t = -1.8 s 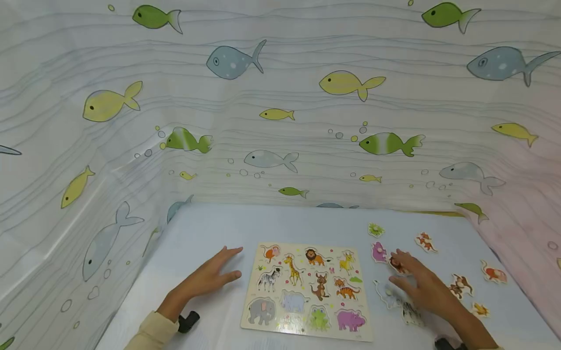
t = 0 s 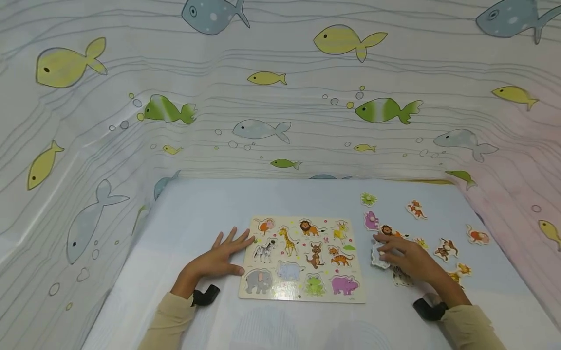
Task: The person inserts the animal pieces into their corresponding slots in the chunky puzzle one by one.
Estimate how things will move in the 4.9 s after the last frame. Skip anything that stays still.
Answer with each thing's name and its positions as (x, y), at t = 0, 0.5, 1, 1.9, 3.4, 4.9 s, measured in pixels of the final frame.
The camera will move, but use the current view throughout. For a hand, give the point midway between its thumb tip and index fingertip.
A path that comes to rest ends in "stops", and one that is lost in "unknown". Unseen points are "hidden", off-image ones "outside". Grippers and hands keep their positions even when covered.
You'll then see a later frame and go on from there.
light blue hippo puzzle piece: (380, 256) (363, 255) (336, 259) (303, 263) (284, 270) (283, 271)
right hand: (376, 257) (360, 254) (335, 262) (296, 265) (274, 267) (274, 267)

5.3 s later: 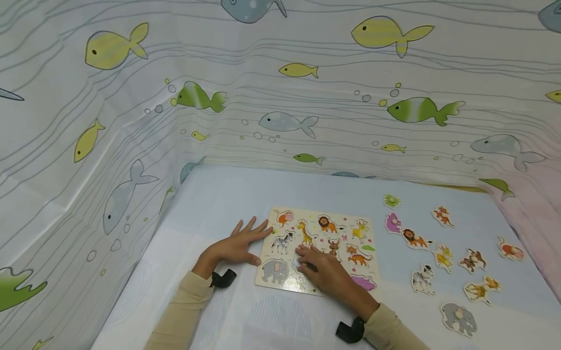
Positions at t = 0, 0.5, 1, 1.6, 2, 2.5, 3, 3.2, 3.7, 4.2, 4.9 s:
purple rhino puzzle piece: (394, 224) (394, 224) (394, 224) (394, 224) (393, 224) (393, 224) (393, 225) (392, 223) (392, 229) (384, 248) (364, 269)
right hand: (292, 266) (307, 258) (356, 237) (390, 223) (390, 218) (389, 221) (389, 222) (392, 224) (388, 230) (380, 249) (361, 270)

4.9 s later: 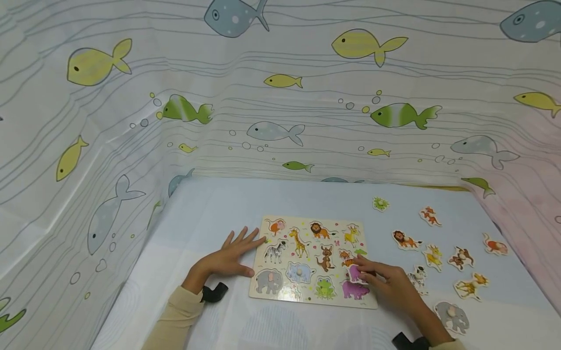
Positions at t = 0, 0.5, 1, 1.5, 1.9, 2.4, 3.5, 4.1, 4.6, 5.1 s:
purple rhino puzzle piece: (357, 273) (354, 282) (352, 286) (352, 288) (352, 290) (352, 290) (357, 291) stops
right hand: (355, 274) (350, 281) (348, 285) (346, 288) (347, 291) (347, 291) (374, 240) (382, 207) (379, 196) (380, 197)

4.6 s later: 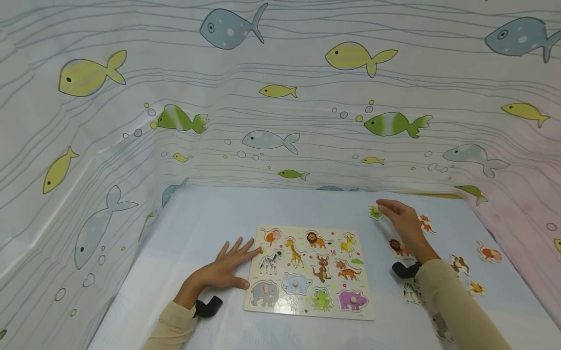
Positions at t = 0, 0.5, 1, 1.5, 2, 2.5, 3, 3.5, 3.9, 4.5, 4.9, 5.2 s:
green frog puzzle piece: (375, 211) (375, 211) (375, 211) (375, 212) (375, 212) (375, 212) (376, 210) (373, 225) (369, 242) (355, 266) (350, 270) (344, 276)
right hand: (374, 204) (375, 204) (371, 208) (369, 210) (370, 210) (371, 210) (371, 208) (367, 223) (363, 238) (349, 261) (345, 266) (339, 277)

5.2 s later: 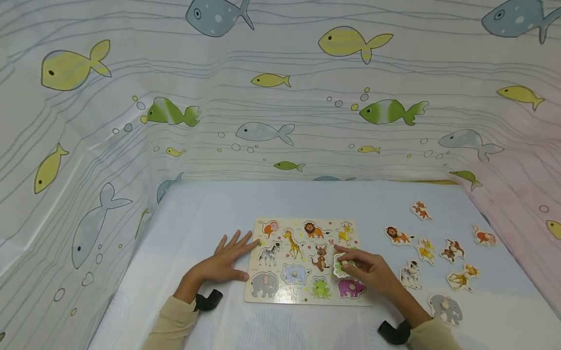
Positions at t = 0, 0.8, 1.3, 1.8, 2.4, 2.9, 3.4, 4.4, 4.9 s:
green frog puzzle piece: (342, 266) (326, 280) (321, 285) (319, 287) stops
right hand: (338, 267) (320, 276) (315, 281) (311, 283) (311, 285) (311, 284) (319, 273) (414, 204) (427, 198)

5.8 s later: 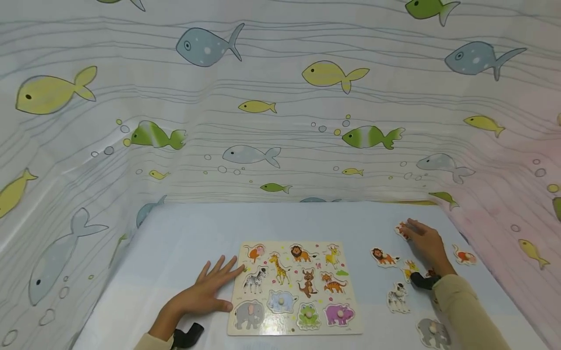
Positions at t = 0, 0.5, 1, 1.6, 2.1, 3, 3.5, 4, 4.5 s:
orange tiger puzzle piece: (404, 231) (404, 231) (404, 228) (383, 223) (356, 227) (342, 253) (334, 266) (331, 275) (331, 278)
right hand: (403, 224) (399, 228) (400, 223) (379, 218) (353, 224) (336, 251) (330, 266) (325, 274) (324, 279)

